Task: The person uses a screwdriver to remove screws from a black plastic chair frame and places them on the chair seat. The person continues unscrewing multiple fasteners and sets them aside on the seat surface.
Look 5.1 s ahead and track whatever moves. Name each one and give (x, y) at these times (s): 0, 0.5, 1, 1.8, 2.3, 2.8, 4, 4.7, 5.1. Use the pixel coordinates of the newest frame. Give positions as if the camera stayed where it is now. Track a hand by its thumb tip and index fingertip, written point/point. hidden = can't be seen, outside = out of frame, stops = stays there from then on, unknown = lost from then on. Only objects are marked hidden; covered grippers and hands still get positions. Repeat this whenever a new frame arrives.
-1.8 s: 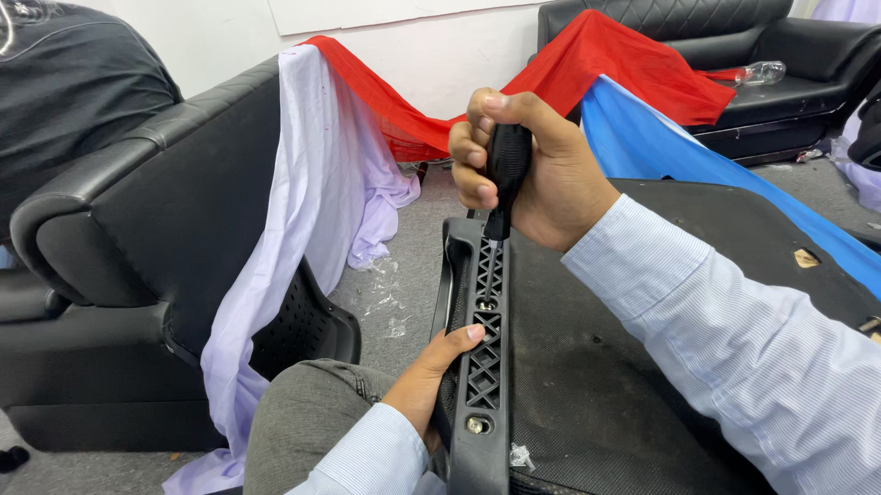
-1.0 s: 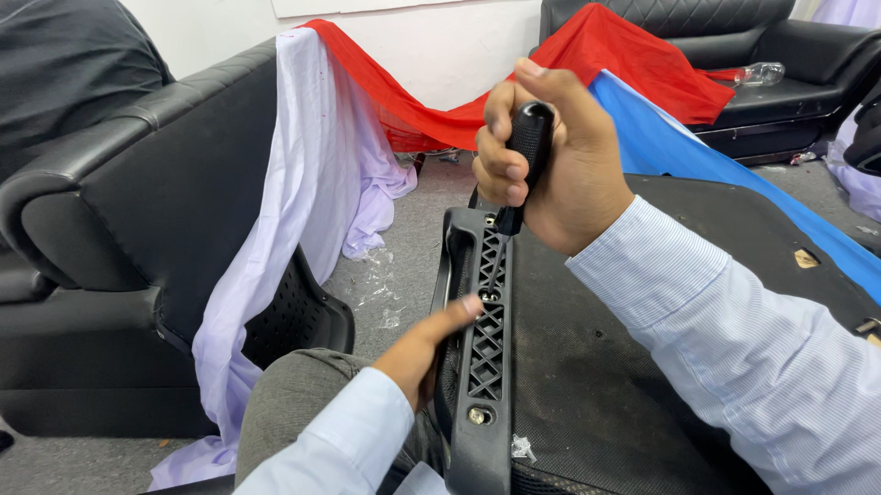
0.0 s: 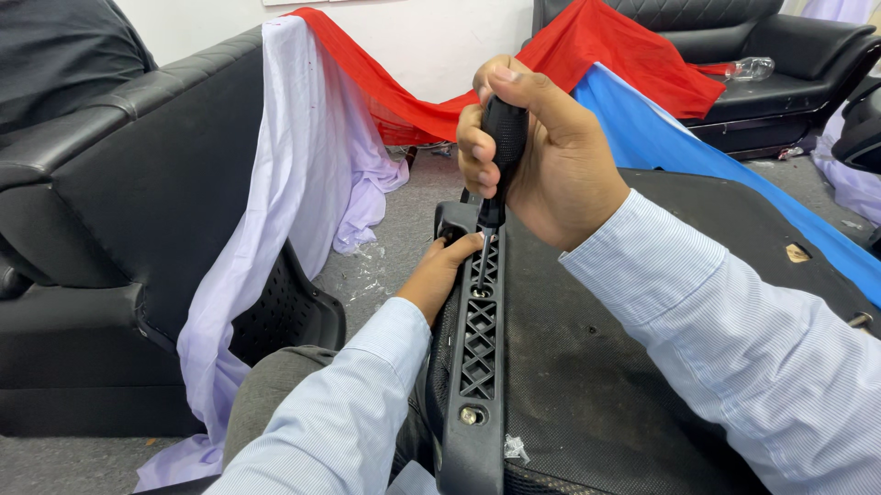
black-handled screwdriver: (497, 182) (503, 182) (496, 182) (498, 182) (497, 181) (491, 173) (510, 188) (470, 189) (485, 181)
left hand: (482, 237)/(474, 247) (481, 236)/(472, 247) (479, 236)/(468, 246) (480, 237)/(466, 248) (479, 237)/(470, 244) (476, 235)/(474, 246) (472, 234)/(475, 231) stops
right hand: (507, 62)/(484, 98) (513, 65)/(501, 120) (515, 68)/(497, 99) (519, 72)/(494, 104) (516, 58)/(491, 113) (502, 69)/(487, 91) (525, 96)/(517, 130) (461, 89)/(445, 132) (481, 79)/(472, 119)

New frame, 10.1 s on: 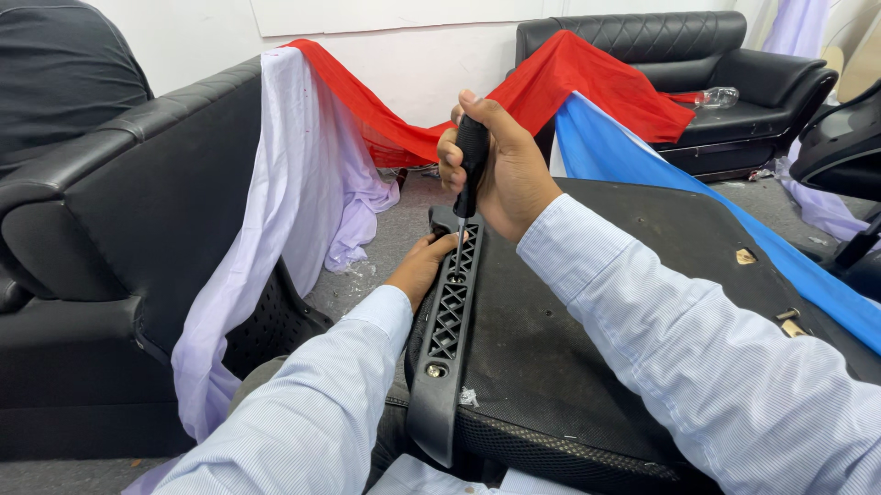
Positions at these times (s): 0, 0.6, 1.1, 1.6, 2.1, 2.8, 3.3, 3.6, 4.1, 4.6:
black-handled screwdriver: (468, 183) (469, 184) (466, 185) (457, 184) (453, 188) (459, 184) (618, 190) (637, 215) (646, 250) (548, 187)
metal screw: hidden hidden hidden hidden hidden hidden (641, 270) (641, 270) (642, 284) (577, 262)
left hand: (462, 233)/(457, 239) (457, 235)/(454, 241) (459, 235)/(453, 242) (460, 233)/(456, 239) (460, 236)/(454, 240) (460, 236)/(453, 239) (457, 238)/(455, 239) (460, 238)/(454, 238) (459, 239)/(439, 239) (458, 238)/(435, 241)
right hand: (471, 90)/(462, 122) (478, 91)/(459, 127) (459, 89)/(457, 137) (448, 92)/(444, 123) (465, 84)/(438, 132) (469, 87)/(427, 133) (538, 167)/(554, 184) (610, 259)/(626, 249) (630, 283)/(641, 275) (514, 220)/(523, 210)

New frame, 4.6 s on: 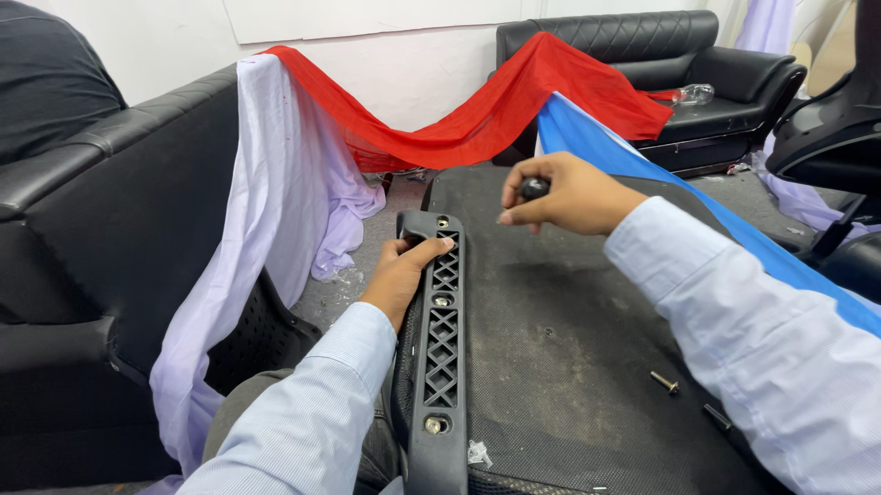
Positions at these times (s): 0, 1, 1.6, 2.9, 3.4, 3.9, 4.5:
black-handled screwdriver: (535, 190) (466, 199) (504, 147) (465, 134) (460, 136) (464, 124) (469, 130)
metal screw: (566, 265) (440, 223) stops
right hand: (502, 223)/(511, 213) (448, 223)/(450, 217) (497, 69)/(490, 112) (482, 43)/(466, 80) (480, 46)/(455, 84) (473, 18)/(460, 64) (478, 37)/(470, 79)

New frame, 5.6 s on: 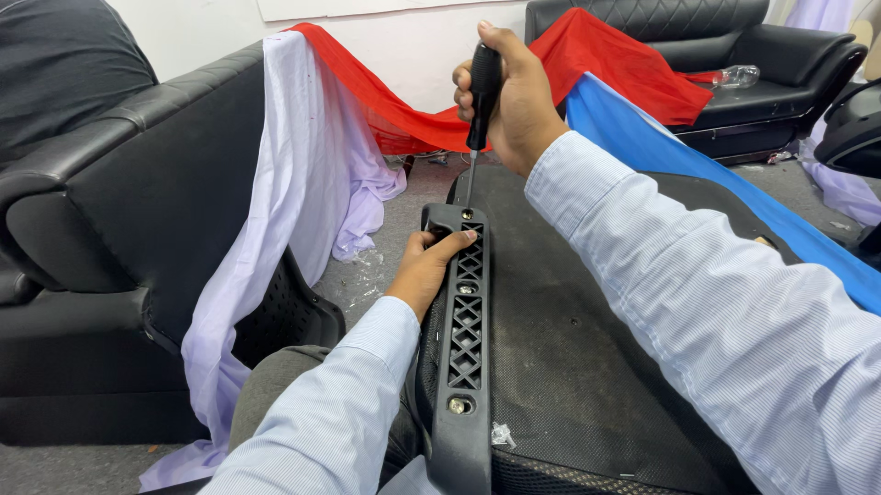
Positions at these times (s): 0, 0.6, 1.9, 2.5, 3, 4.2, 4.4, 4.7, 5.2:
left hand: (470, 234)/(448, 242) (468, 234)/(447, 241) (468, 232)/(450, 239) (469, 236)/(473, 248) (467, 236)/(462, 238) stops
right hand: (486, 23)/(477, 57) (506, 26)/(488, 54) (472, 30)/(457, 59) (506, 15)/(487, 52) (496, 17)/(464, 48) (487, 20)/(475, 56) (500, 22)/(470, 55) (518, 12)/(497, 52) (502, 22)/(462, 40)

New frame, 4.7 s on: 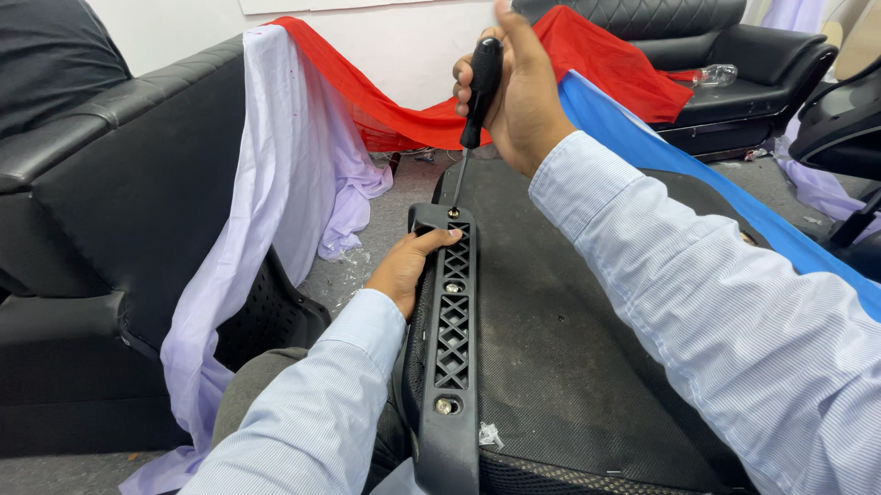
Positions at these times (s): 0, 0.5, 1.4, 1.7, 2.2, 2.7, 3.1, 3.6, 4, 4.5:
right hand: (506, 8)/(486, 48) (490, 17)/(451, 36) (487, 8)/(463, 38) (489, 11)/(472, 42) (500, 12)/(474, 40) (480, 20)/(451, 60) (479, 17)/(473, 55) (473, 20)/(439, 49) (481, 15)/(463, 53) (482, 20)/(456, 62)

